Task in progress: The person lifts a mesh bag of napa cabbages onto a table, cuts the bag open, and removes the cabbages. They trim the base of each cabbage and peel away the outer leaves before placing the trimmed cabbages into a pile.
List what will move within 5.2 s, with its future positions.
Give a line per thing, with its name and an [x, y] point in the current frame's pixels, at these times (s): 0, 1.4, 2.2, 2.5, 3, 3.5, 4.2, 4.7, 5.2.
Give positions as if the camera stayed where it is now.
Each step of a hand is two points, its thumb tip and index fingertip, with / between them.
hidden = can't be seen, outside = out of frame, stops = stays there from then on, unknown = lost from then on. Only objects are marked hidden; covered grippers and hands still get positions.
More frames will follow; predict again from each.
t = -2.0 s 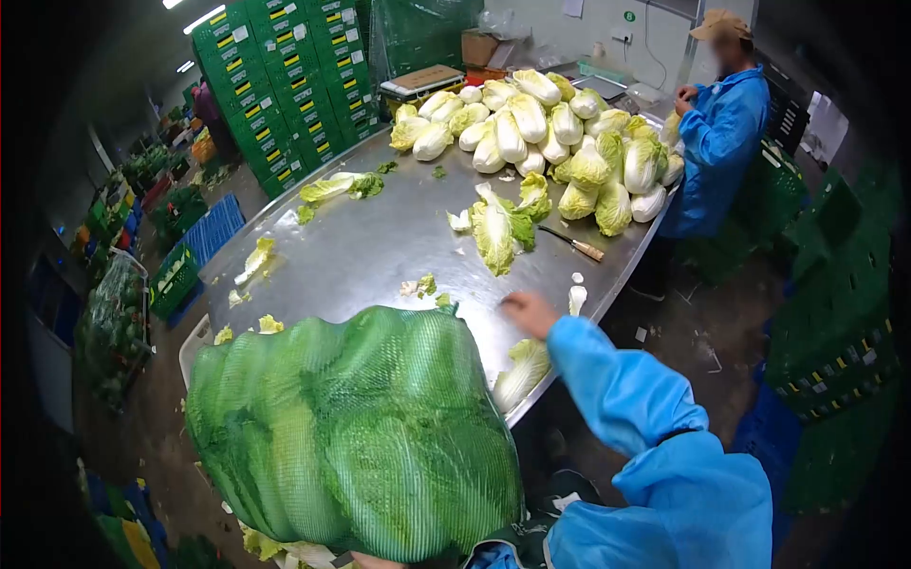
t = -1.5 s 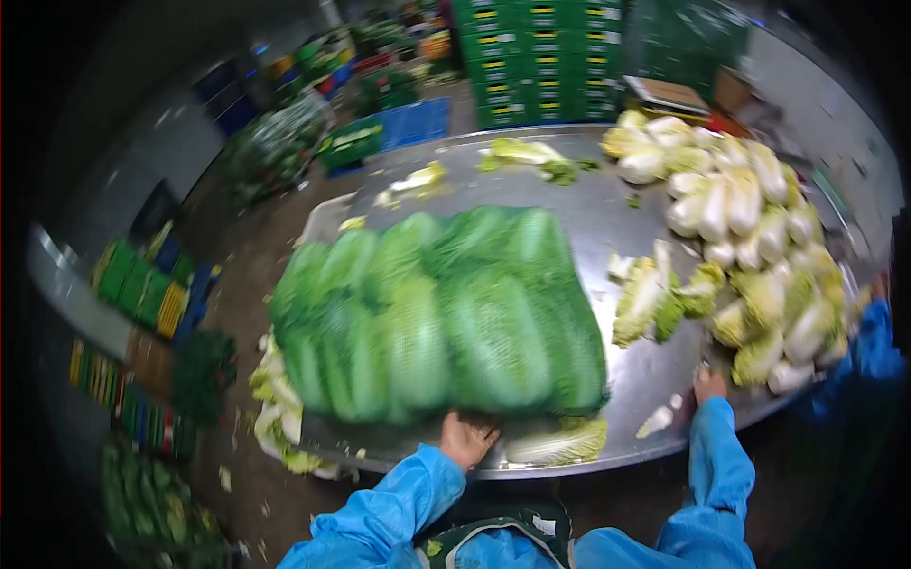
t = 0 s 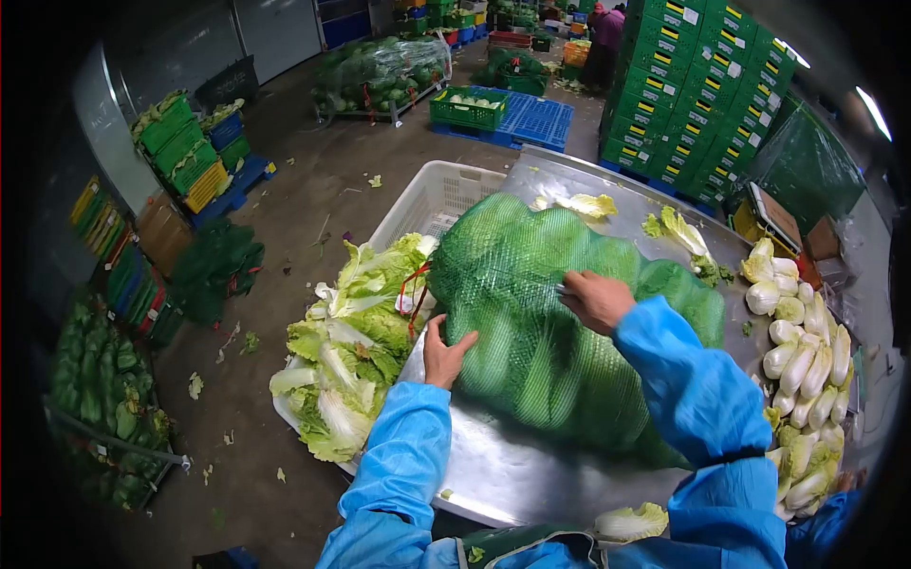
green mesh bag of cabbages: [569, 324] [606, 338] [599, 338] [586, 349] [571, 343] [572, 328] [601, 287] stops
curved knife with wooden handle: [564, 290] [753, 356] [683, 398] [626, 497] [684, 496] [702, 466] [723, 424] [700, 448] [641, 477]
pale yellow napa cabbage: hidden [630, 341] [630, 341] [630, 341] [630, 341] [623, 368] [643, 307] [637, 428] [608, 484]
light green napa cabbage: hidden hidden [581, 365] [581, 365] [581, 365] [553, 348] [589, 300] stops
large green napa cabbage: hidden hidden hidden [687, 393] [687, 393] [689, 367] [693, 313] stops
left hand: [474, 335]/[445, 315] [676, 386]/[650, 373] [617, 397]/[588, 400] [515, 450]/[489, 456] [445, 408]/[446, 396] [467, 370]/[473, 345] [656, 261]/[647, 243] [576, 424]/[578, 401] [549, 506]/[564, 458]
right hand: [567, 300]/[575, 289] [753, 368]/[755, 364] [679, 424]/[684, 418] [616, 496]/[623, 492] [682, 489]/[675, 490] [700, 437]/[696, 430] [705, 433]/[699, 439] [678, 465]/[675, 469] [625, 499]/[623, 499]

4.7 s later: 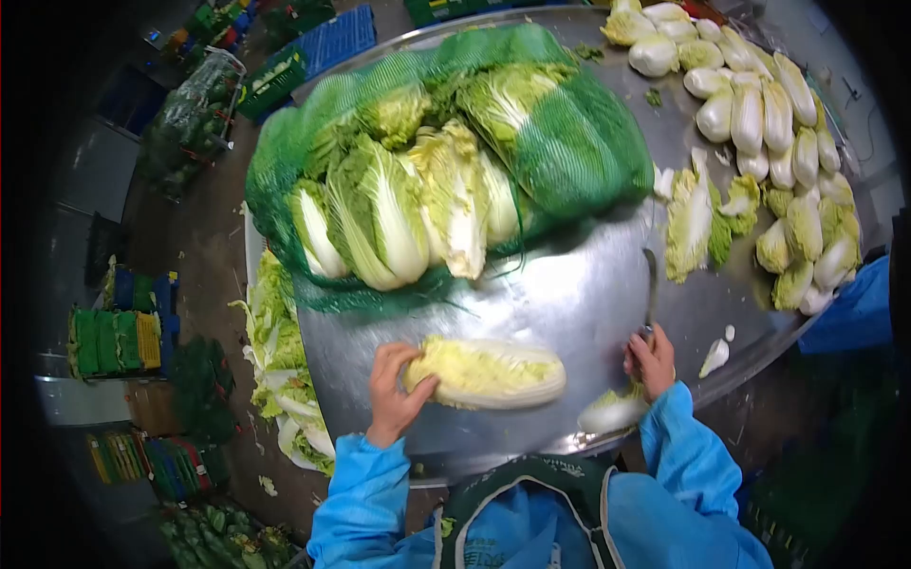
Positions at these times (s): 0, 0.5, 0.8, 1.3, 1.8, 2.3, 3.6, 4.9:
curved knife with wooden handle: [649, 306] [585, 369] [562, 392] [504, 402] [496, 386] [471, 370] [422, 356] [501, 334]
pale yellow napa cabbage: [487, 373] [517, 430] [468, 405] [473, 396] [459, 388] [442, 412] [393, 465] [429, 475]
left hand: [438, 378]/[421, 354] [491, 456]/[475, 399] [444, 439]/[435, 397] [453, 436]/[430, 389] [445, 429]/[422, 385] [447, 440]/[405, 401] [428, 468]/[379, 424] [349, 439]/[392, 391]
right hand: [633, 335]/[634, 338] [588, 398]/[591, 393] [557, 405]/[563, 396] [520, 424]/[531, 418] [507, 400]/[518, 396] [477, 406]/[478, 406] [413, 391]/[411, 357] [506, 351]/[501, 340]

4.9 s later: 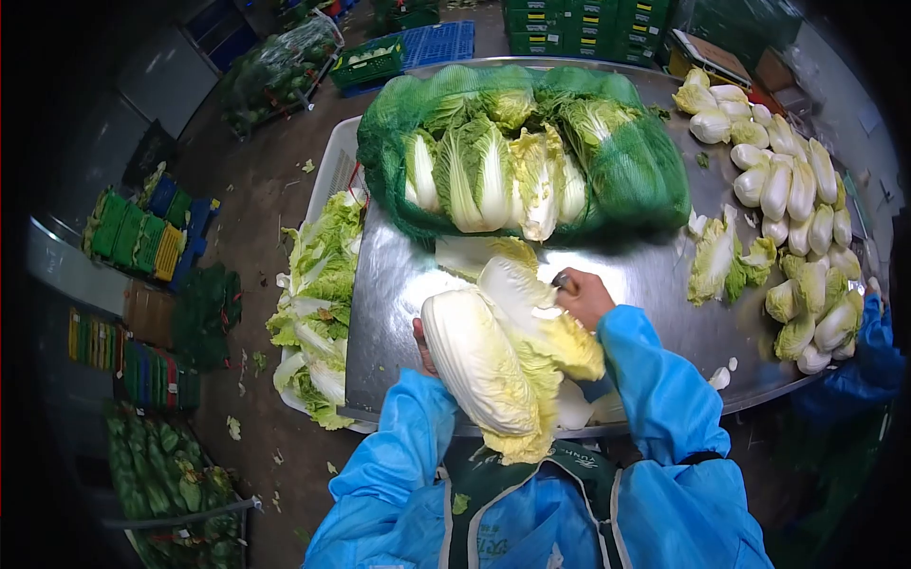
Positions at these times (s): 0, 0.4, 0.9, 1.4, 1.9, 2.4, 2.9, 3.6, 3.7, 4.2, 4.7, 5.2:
curved knife with wooden handle: [558, 282] [549, 316] [636, 300] [548, 301] [549, 327] [526, 291] [504, 309] [546, 311] [559, 288] [665, 259] [717, 299] [857, 304]
pale yellow napa cabbage: [481, 363] [511, 354] [474, 345] [494, 347] [495, 355] [494, 329] [479, 336] [512, 358] [536, 357] [565, 336] [683, 284] [844, 260]
pale cabbage leaf: hidden hidden [601, 325] [657, 297] stops
left hand: [410, 320]/[462, 293] [448, 306]/[488, 295] [453, 339]/[493, 326] [455, 341]/[480, 311] [450, 354]/[487, 325] [448, 323]/[452, 293] [475, 345]/[462, 306] [460, 323]/[453, 297] [468, 323]/[434, 288] [527, 309]/[559, 296] [664, 260]/[677, 254] [808, 280]/[792, 266]
right hand: [559, 295]/[555, 288] [543, 362]/[538, 343] [615, 341]/[616, 319] [524, 341]/[526, 327] [536, 337]/[545, 311] [507, 347]/[532, 296] [503, 346]/[515, 306] [546, 332]/[537, 307] [561, 333]/[550, 313] [667, 302]/[654, 278] [716, 324]/[691, 314] [846, 297]/[843, 293]

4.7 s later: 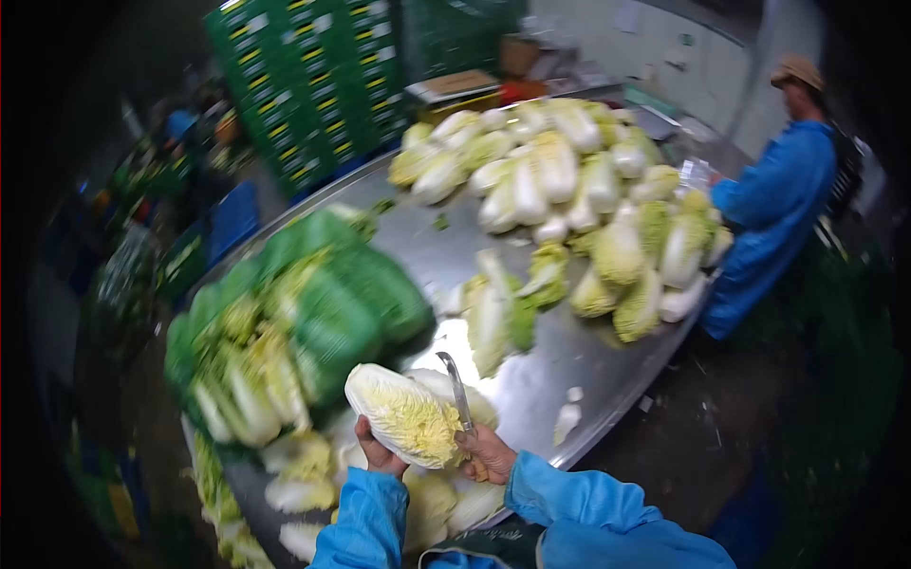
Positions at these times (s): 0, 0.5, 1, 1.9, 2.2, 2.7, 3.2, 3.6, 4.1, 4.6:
curved knife with wooden handle: [460, 398] [682, 226] [680, 180] [225, 338] [227, 406] [347, 474] [345, 506] [354, 500] [305, 462] [334, 468]
pale yellow napa cabbage: [406, 415] [633, 201] hidden hidden hidden hidden hidden hidden hidden hidden
light green napa cabbage: [245, 394] [245, 394] [245, 394] [244, 395] [255, 448] [313, 521] [340, 531] [340, 529] [330, 509] [337, 517]
left hand: [360, 419]/[393, 385] [551, 309]/[543, 289] [416, 426]/[385, 404] [207, 434]/[193, 421] [212, 459]/[220, 447] [327, 535]/[286, 505] [351, 548]/[309, 514] [341, 543]/[304, 508] [338, 536]/[291, 503] [307, 533]/[292, 515]
right hand: [461, 431]/[447, 423] [662, 234]/[656, 232] [671, 189]/[677, 173] [224, 359]/[240, 360] [238, 437]/[241, 434] [347, 485]/[355, 475] [368, 518]/[372, 510] [367, 509]/[367, 500] [310, 498]/[313, 481] [336, 497]/[346, 493]

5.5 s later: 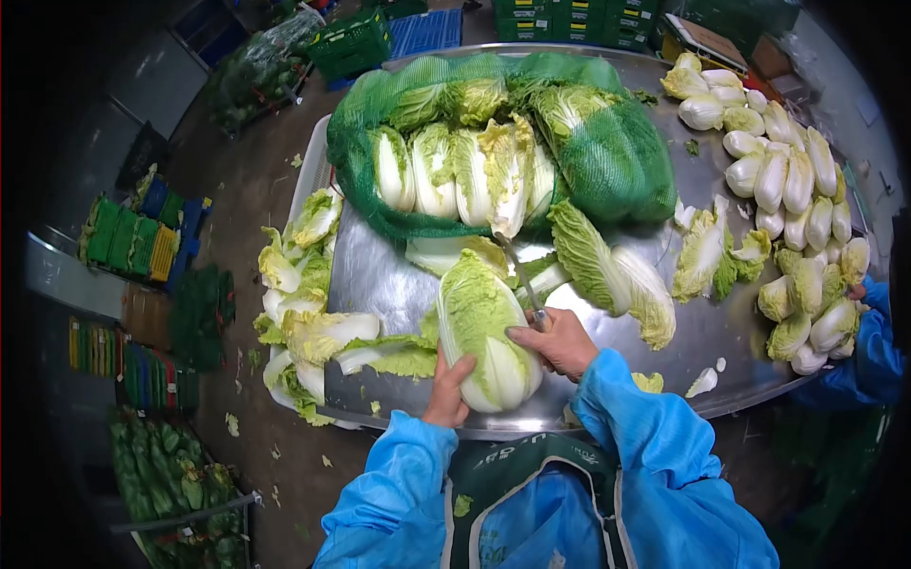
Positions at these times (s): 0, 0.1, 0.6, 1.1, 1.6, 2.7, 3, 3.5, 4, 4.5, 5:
curved knife with wooden handle: [525, 284] [529, 299] [532, 277] [600, 283] [658, 274] [541, 255] [611, 226] [530, 242] [585, 248] [678, 300] [851, 251]
light green napa cabbage: [484, 334] [489, 339] [511, 388] [496, 375] [431, 328] [490, 311] [469, 318] [491, 335] [493, 337] [637, 273] [849, 220]
green cabbage leaf: [588, 256] [588, 256] [588, 256] [588, 256] [588, 256] [588, 256] [588, 256] [588, 256] [588, 256] [599, 247] [608, 240]
left hand: [477, 363]/[468, 332] [478, 356]/[468, 331] [503, 382]/[547, 401] [483, 402]/[499, 374] [413, 344]/[456, 321] [502, 364]/[448, 315] [482, 365]/[435, 315] [471, 356]/[525, 355] [445, 349]/[514, 335] [612, 284]/[629, 276] [696, 294]/[690, 276]
right hand: [509, 335]/[518, 332] [516, 332]/[528, 323] [558, 324]/[545, 311] [577, 313]/[574, 313] [626, 295]/[632, 273] [514, 272]/[521, 251] [578, 252]/[581, 254] [516, 295]/[513, 285] [565, 288]/[556, 285] [665, 327]/[653, 314] [857, 242]/[845, 243]

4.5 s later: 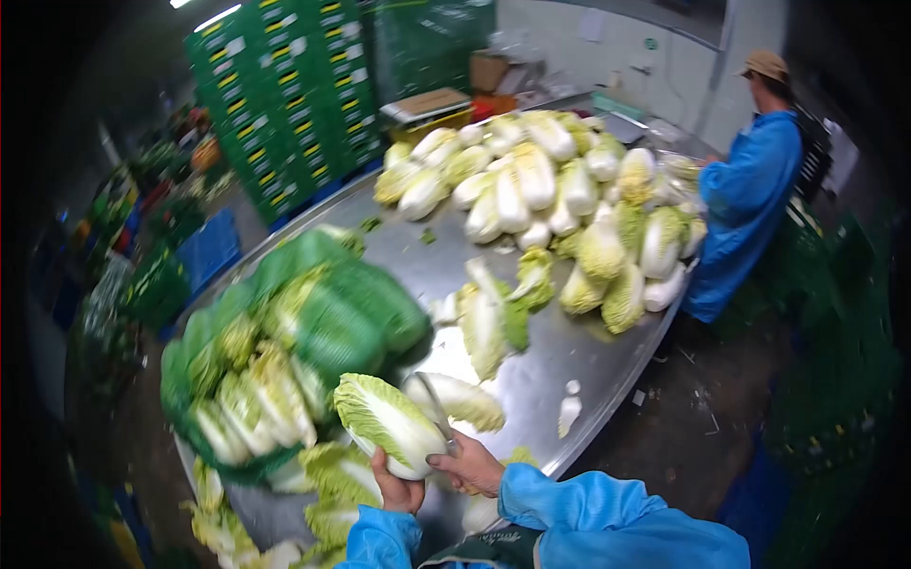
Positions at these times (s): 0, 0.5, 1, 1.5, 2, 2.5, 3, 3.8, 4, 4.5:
curved knife with wooden handle: [440, 417] [618, 182] [425, 224] [274, 282] [411, 356] [430, 466] [383, 469] [387, 464] [370, 464] [373, 436]
light green napa cabbage: [391, 424] [597, 160] hidden hidden hidden hidden hidden hidden hidden hidden
large green napa cabbage: [316, 324] [316, 324] [316, 324] [310, 334] [386, 424] [375, 511] [372, 507] [368, 505] [364, 510] [371, 492]
green cabbage leaf: [335, 439] [351, 420] [364, 403] [294, 499] stops
left hand: [376, 448]/[398, 422] [469, 387]/[460, 372] [439, 459]/[412, 432] [274, 525]/[253, 511] [396, 458]/[356, 427] [375, 560]/[340, 518] [385, 541]/[339, 508] [366, 537]/[327, 503] [363, 543]/[325, 508] [384, 529]/[319, 494]
right hand: [435, 451]/[434, 438] [617, 168]/[607, 182] [421, 239]/[421, 237] [281, 305]/[293, 298] [410, 394]/[407, 385] [439, 492]/[438, 480] [410, 477]/[411, 467] [405, 471]/[401, 462] [395, 471]/[391, 463] [402, 473]/[374, 453]

